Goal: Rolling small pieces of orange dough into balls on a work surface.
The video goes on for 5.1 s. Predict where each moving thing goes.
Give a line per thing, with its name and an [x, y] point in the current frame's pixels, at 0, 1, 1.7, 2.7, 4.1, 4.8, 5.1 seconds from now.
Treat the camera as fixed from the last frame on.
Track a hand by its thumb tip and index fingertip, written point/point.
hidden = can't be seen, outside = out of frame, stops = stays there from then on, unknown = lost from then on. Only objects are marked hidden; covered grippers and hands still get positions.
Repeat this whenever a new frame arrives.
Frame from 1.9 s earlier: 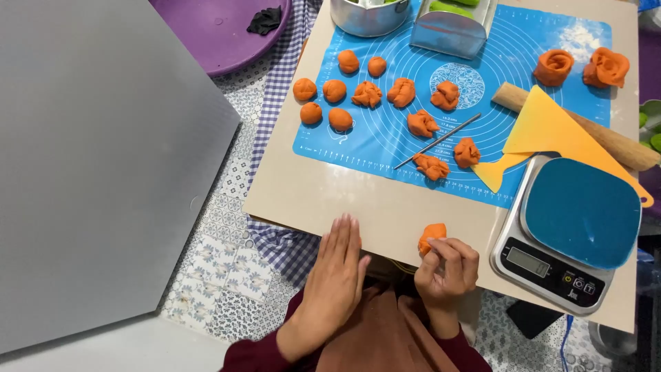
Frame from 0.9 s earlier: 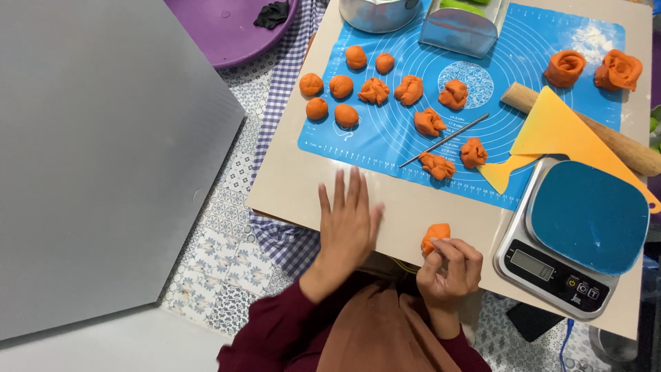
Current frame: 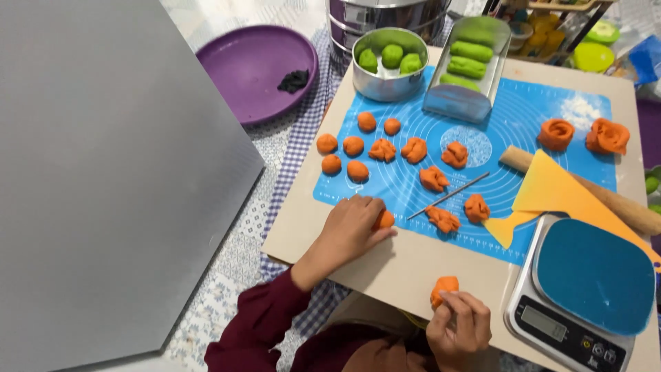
smooth orange dough ball: [384, 219] [343, 195] [387, 146] [380, 146] stops
orange dough piece: [382, 151] [378, 148] [408, 207] hidden hidden hidden [349, 275]
left hand: [395, 234]/[377, 219] [356, 199]/[344, 189] [386, 156]/[386, 139] [358, 228]/[359, 214] [391, 203]/[373, 171] [395, 209]/[383, 173] [376, 302]/[363, 261]
right hand: [454, 299]/[443, 294] [379, 158]/[377, 137] [404, 220]/[405, 196] [437, 179]/[439, 165] [471, 287]/[474, 274] [465, 289]/[466, 282] [463, 289]/[465, 281]

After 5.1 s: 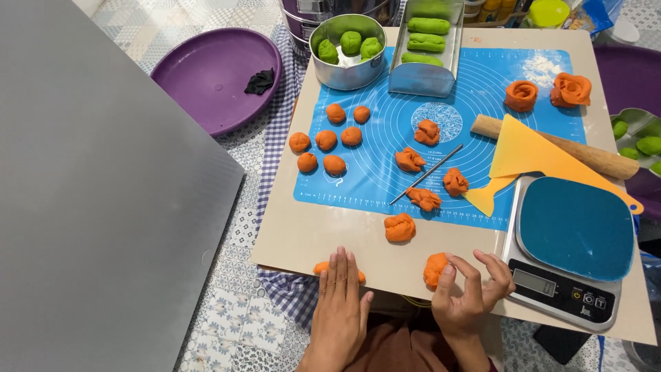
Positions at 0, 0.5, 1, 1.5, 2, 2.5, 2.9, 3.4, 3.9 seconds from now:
orange dough piece: [339, 272] [344, 244] hidden hidden hidden hidden hidden hidden hidden
left hand: [370, 293]/[351, 255] [378, 248]/[364, 223] [330, 211]/[307, 187] [348, 246]/[324, 216] [347, 265]/[341, 245] [341, 213]/[331, 188] [354, 254]/[339, 227] [373, 203]/[355, 172] [375, 234]/[360, 202]
right hand: [451, 266]/[452, 258] [452, 264]/[451, 259] [451, 263]/[450, 259] [452, 263]/[451, 258] [452, 262]/[451, 257] [450, 262]/[449, 256] [440, 253]/[442, 241] [414, 249]/[436, 213] [411, 247]/[441, 209]

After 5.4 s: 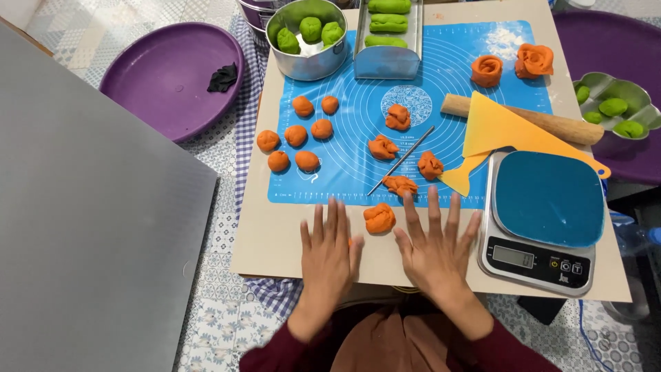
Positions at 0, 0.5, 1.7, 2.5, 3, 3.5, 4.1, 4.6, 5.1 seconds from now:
left hand: [359, 237]/[341, 203] [336, 284]/[348, 249] [366, 202]/[354, 178] [336, 229]/[332, 205] [340, 197]/[323, 170] [334, 256]/[339, 225] [350, 213]/[331, 180] [348, 263]/[329, 232] [349, 245]/[337, 218]
right hand: [394, 231]/[408, 194] [413, 273]/[410, 247] [388, 222]/[400, 181] [418, 269]/[419, 238] [397, 211]/[416, 171] [414, 255]/[408, 228] [396, 219]/[421, 177] [401, 265]/[420, 227] [410, 265]/[402, 232]

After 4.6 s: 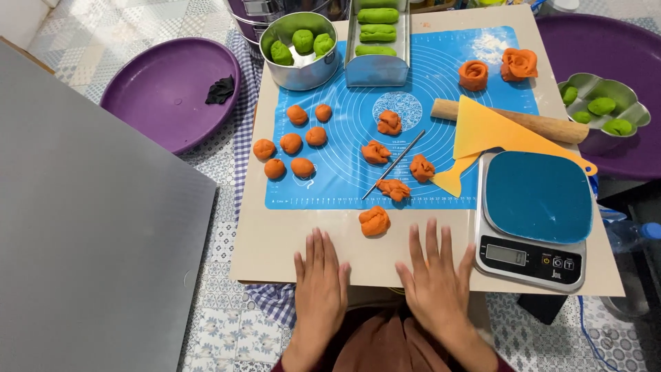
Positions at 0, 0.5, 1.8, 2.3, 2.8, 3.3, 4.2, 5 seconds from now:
left hand: [345, 265]/[326, 235] [345, 247]/[334, 222] [335, 270]/[337, 238] [344, 237]/[332, 216] [341, 204]/[325, 175] [349, 266]/[336, 236] [337, 263]/[340, 232] [348, 279]/[333, 250]
right hand: [397, 265]/[413, 227] [406, 265]/[397, 233] [414, 248]/[416, 233] [396, 243]/[419, 208] [390, 203]/[414, 166] [411, 264]/[427, 224] [411, 251]/[414, 246] [394, 283]/[410, 244]

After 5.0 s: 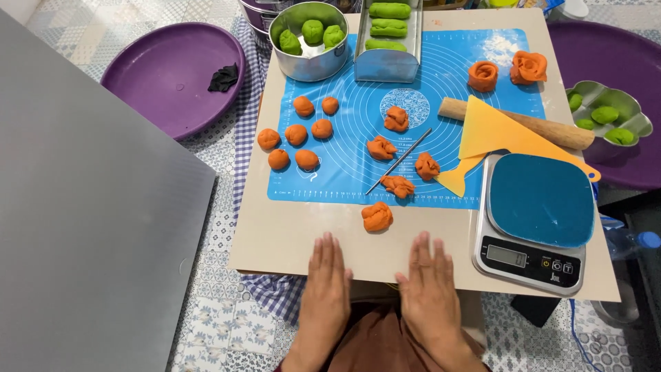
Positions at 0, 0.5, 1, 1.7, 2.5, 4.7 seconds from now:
left hand: [350, 272]/[338, 243] [352, 215]/[338, 185] [353, 208]/[335, 183] [351, 252]/[345, 225] [328, 265]/[319, 237] unknown
right hand: [396, 278]/[415, 240] [401, 236]/[413, 204] [398, 230]/[418, 193] [409, 256]/[414, 230] [426, 279]/[433, 244] [438, 255]/[432, 231]

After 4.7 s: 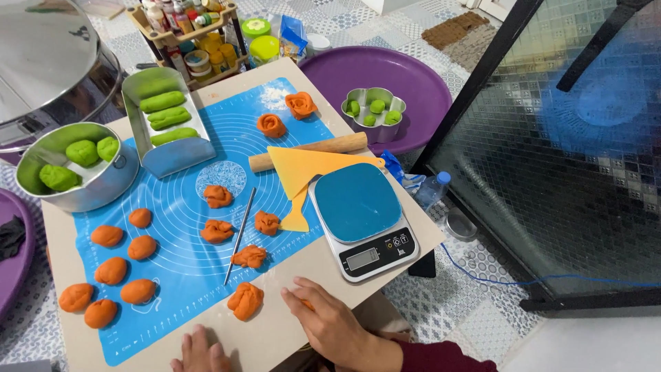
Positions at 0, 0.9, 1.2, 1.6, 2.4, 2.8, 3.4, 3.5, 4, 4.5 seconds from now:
orange dough piece: [307, 303] hidden hidden hidden [292, 310] hidden hidden hidden hidden hidden
right hand: [303, 312]/[285, 295] [292, 325]/[284, 288] [277, 299]/[268, 264] [290, 328]/[283, 287] [281, 322]/[283, 312] [275, 309]/[264, 278] [263, 328]/[256, 295] [288, 344]/[275, 316] [275, 332]/[264, 304] [261, 327]/[255, 289]

